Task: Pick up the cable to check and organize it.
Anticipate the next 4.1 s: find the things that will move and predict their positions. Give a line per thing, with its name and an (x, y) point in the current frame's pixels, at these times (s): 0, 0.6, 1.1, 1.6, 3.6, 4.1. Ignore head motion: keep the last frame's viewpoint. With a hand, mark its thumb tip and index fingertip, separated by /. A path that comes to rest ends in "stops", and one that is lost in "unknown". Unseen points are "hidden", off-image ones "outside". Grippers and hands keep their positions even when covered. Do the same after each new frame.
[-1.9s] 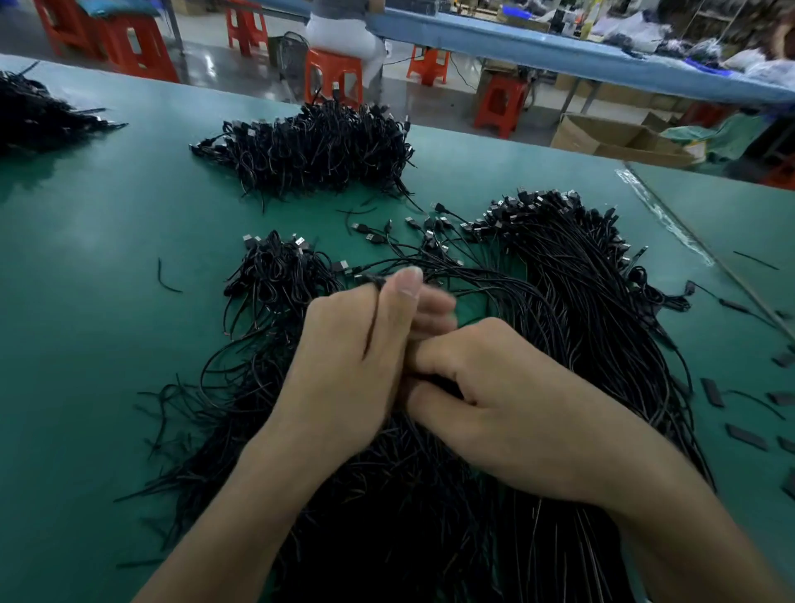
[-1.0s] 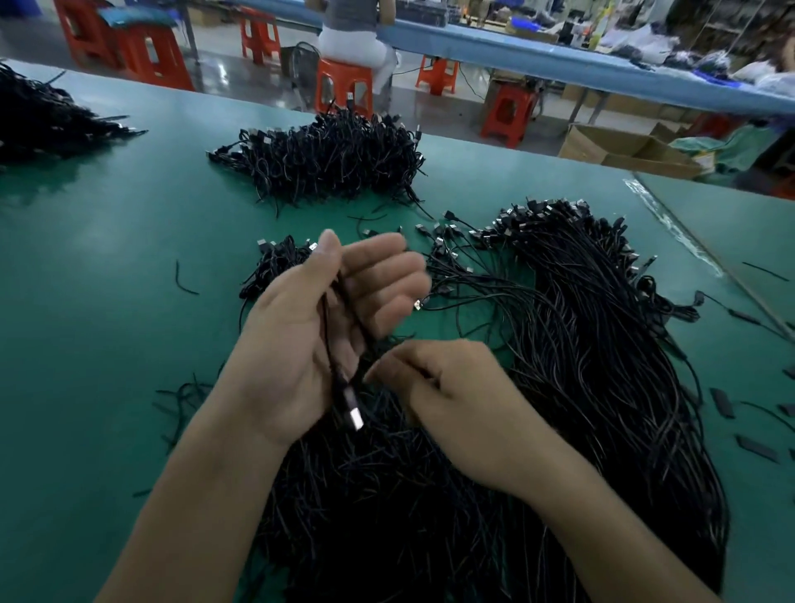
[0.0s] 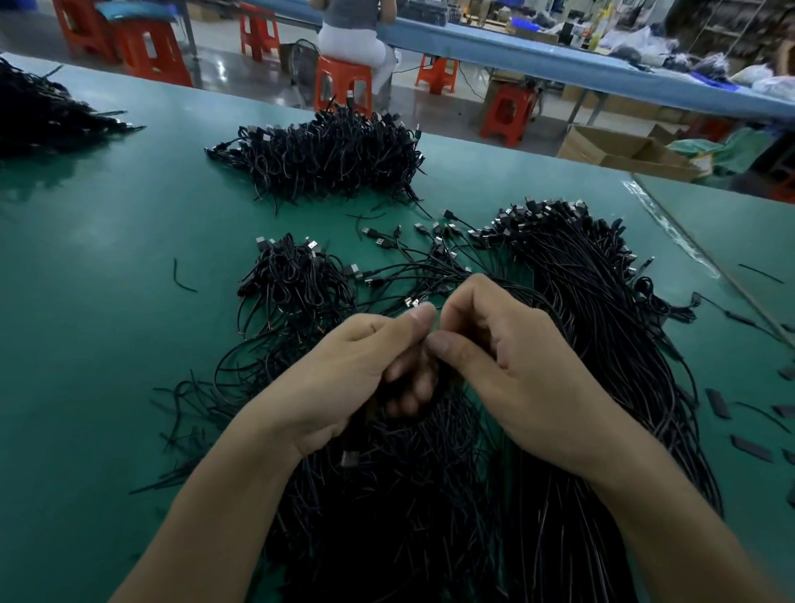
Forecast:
black USB cable: (383, 395) (404, 358) (368, 316) (362, 317) (395, 341) (393, 330)
left hand: (435, 305)/(396, 379) (410, 285)/(400, 378) (367, 262)/(351, 346) (337, 256)/(339, 353) (407, 281)/(417, 357) (387, 276)/(433, 327)
right hand: (426, 336)/(439, 344) (409, 336)/(424, 333) (408, 422)/(430, 430) (411, 386)/(412, 399) (395, 347)/(408, 354) (382, 353)/(389, 340)

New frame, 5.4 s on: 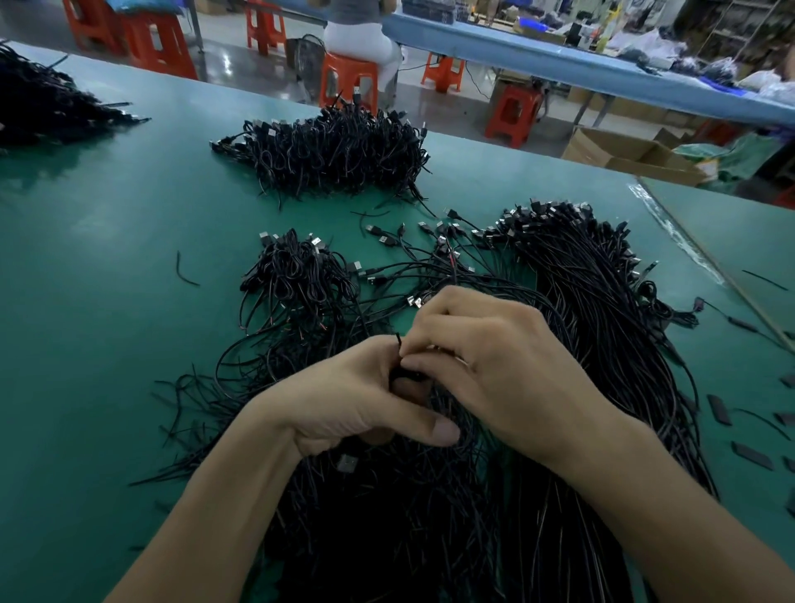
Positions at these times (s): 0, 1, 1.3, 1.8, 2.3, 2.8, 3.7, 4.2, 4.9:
black USB cable: (405, 373) (407, 357) (438, 293) (444, 308) (426, 330) (447, 329) (417, 339) (434, 351) (454, 305)
black twist tie: (399, 343) (424, 320) (441, 307) (436, 312) (431, 318) (429, 329) (427, 347) (442, 332) (461, 313)
left hand: (453, 443)/(434, 413) (424, 322)/(443, 337) (433, 311)/(447, 285) (417, 312)/(465, 304) (421, 299)/(411, 276) (437, 294)/(445, 300) (419, 321)/(421, 295) (426, 311)/(462, 285) (460, 341)/(456, 355)
right hand: (405, 352)/(401, 358) (430, 327)/(428, 312) (443, 302)/(465, 291) (452, 309)/(478, 300) (438, 313)/(466, 303) (443, 311)/(481, 305) (423, 327)/(449, 323) (436, 352)/(455, 340) (468, 304)/(499, 318)

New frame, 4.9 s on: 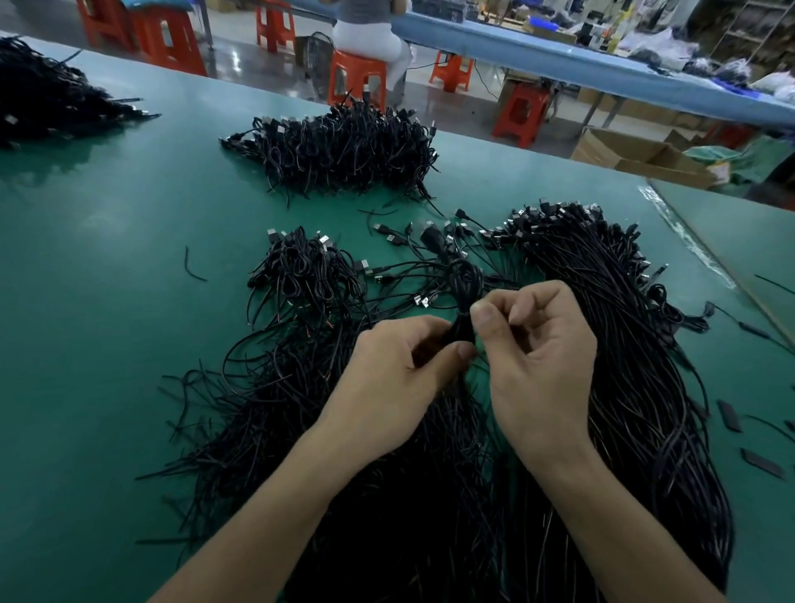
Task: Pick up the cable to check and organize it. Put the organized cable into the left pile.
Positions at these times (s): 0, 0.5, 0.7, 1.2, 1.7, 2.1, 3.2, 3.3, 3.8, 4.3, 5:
black USB cable: (463, 305) (450, 313) (380, 267) (314, 254) hidden hidden hidden hidden hidden hidden hidden
black USB cable: hidden hidden hidden (519, 349) (413, 331) (452, 259) (405, 297) (404, 365) (446, 353) (396, 325) (402, 332)
black twist tie: (470, 313) (454, 319) hidden hidden hidden hidden hidden hidden hidden hidden hidden
left hand: (468, 341)/(464, 356) (430, 331)/(442, 310) (387, 295)/(385, 303) (318, 262)/(311, 258) (461, 326)/(477, 299) (381, 221)/(350, 262) (423, 248)/(407, 330) (406, 232)/(434, 284) (455, 302)/(463, 368) (381, 243)/(449, 248) (390, 246)/(452, 256)
right hand: (477, 304)/(509, 319) (466, 327)/(482, 328) (497, 337)/(496, 339) (527, 342)/(531, 354) (419, 331)/(429, 370) (573, 251)/(560, 294) (498, 278)/(480, 306) (433, 340)/(432, 372) (463, 315)/(471, 342) (424, 357)/(458, 402) (417, 358)/(456, 406)

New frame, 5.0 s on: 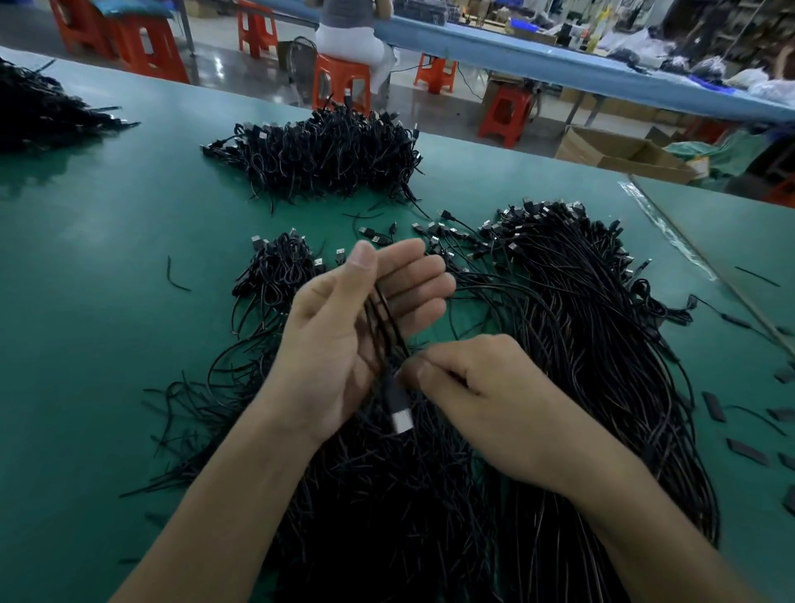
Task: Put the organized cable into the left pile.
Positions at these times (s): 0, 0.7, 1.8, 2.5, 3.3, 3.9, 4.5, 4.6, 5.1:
black USB cable: (386, 336) (389, 395) (374, 314) (407, 346) (394, 326) (407, 354) (410, 377) (398, 367) (406, 369)
left hand: (370, 251)/(434, 258) (449, 305)/(407, 381) (372, 266)/(361, 343) (416, 289)/(435, 358) (378, 254)/(448, 287) (415, 302)/(414, 367) (431, 293)/(413, 379) (417, 279)/(416, 373) (431, 315)/(412, 367)
right hand: (402, 361)/(442, 408) (452, 352)/(462, 347) (426, 398)/(445, 381) (459, 290)/(441, 319) (422, 327)/(413, 322) (411, 345)/(409, 361) (425, 360)/(425, 363) (424, 361)/(424, 358) (425, 355)/(422, 356)

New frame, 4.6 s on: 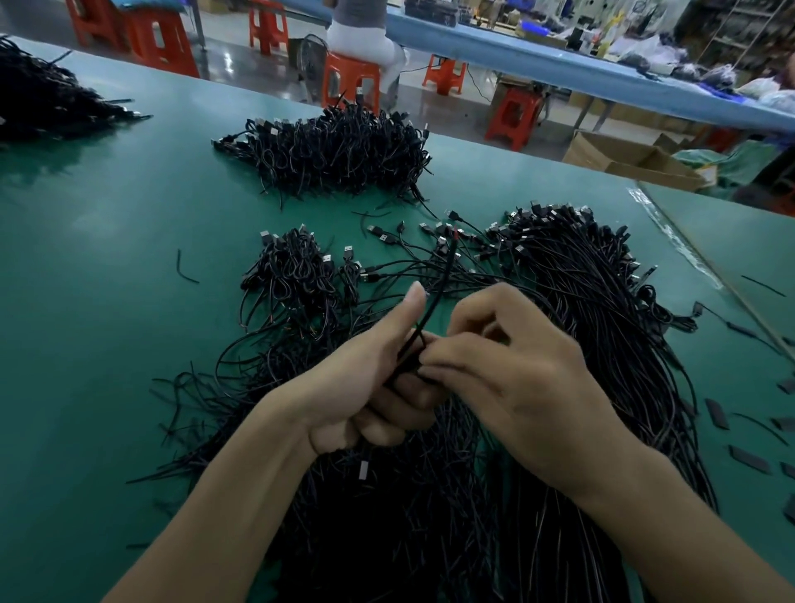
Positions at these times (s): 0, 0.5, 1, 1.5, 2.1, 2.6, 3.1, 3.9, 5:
black USB cable: (407, 363) (415, 366) (426, 373) (422, 400) (416, 399) (401, 369) (450, 306) (444, 288) (462, 318)
black twist tie: (420, 348) (422, 345) (423, 343) (430, 381) (434, 377) (431, 347) (459, 306) (457, 309) hidden
left hand: (429, 277)/(425, 369) (440, 313)/(421, 363) (423, 373)/(421, 376) (423, 392)/(418, 403) (436, 386)/(446, 401) (437, 362)/(432, 360) (452, 296)/(475, 291) (455, 309)/(440, 296) (478, 326)/(497, 301)
right hand: (433, 357)/(433, 355) (434, 352)/(430, 353) (439, 360)/(440, 359) (433, 381)/(435, 385) (446, 375)/(442, 377) (465, 356)/(443, 346) (468, 302)/(474, 307) (453, 314)/(490, 324) (472, 322)/(518, 331)

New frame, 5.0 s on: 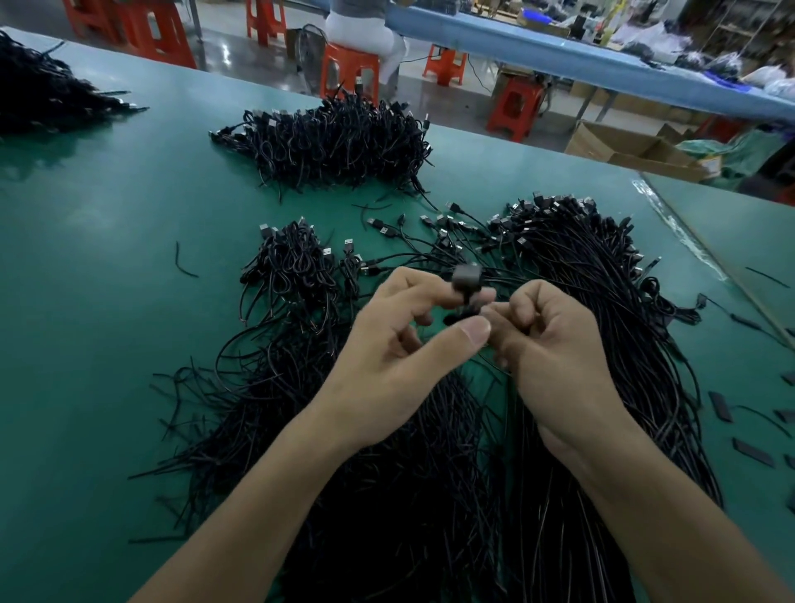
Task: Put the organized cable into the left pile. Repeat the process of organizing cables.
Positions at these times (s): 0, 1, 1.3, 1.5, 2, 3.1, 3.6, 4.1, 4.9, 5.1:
black USB cable: (465, 311) (439, 330) (435, 320) (443, 320) (331, 276) hidden hidden hidden hidden hidden
black USB cable: hidden hidden hidden hidden hidden (479, 282) (503, 183) (467, 293) (405, 346) (430, 342)
left hand: (481, 319)/(500, 294) (446, 267)/(469, 344) (468, 328)/(470, 300) (470, 328)/(453, 305) (356, 255)/(340, 232) (420, 256)/(434, 278) (450, 202)/(444, 276) (420, 281)/(386, 373) (393, 260)/(431, 283) (436, 297)/(441, 348)
right hand: (474, 315)/(521, 324) (455, 326)/(495, 344) (453, 333)/(502, 351) (458, 332)/(498, 340) (502, 367)/(505, 339) (536, 279)/(565, 349) (521, 263)/(485, 287) (597, 234)/(562, 255) (435, 339)/(436, 370) (440, 322)/(437, 341)

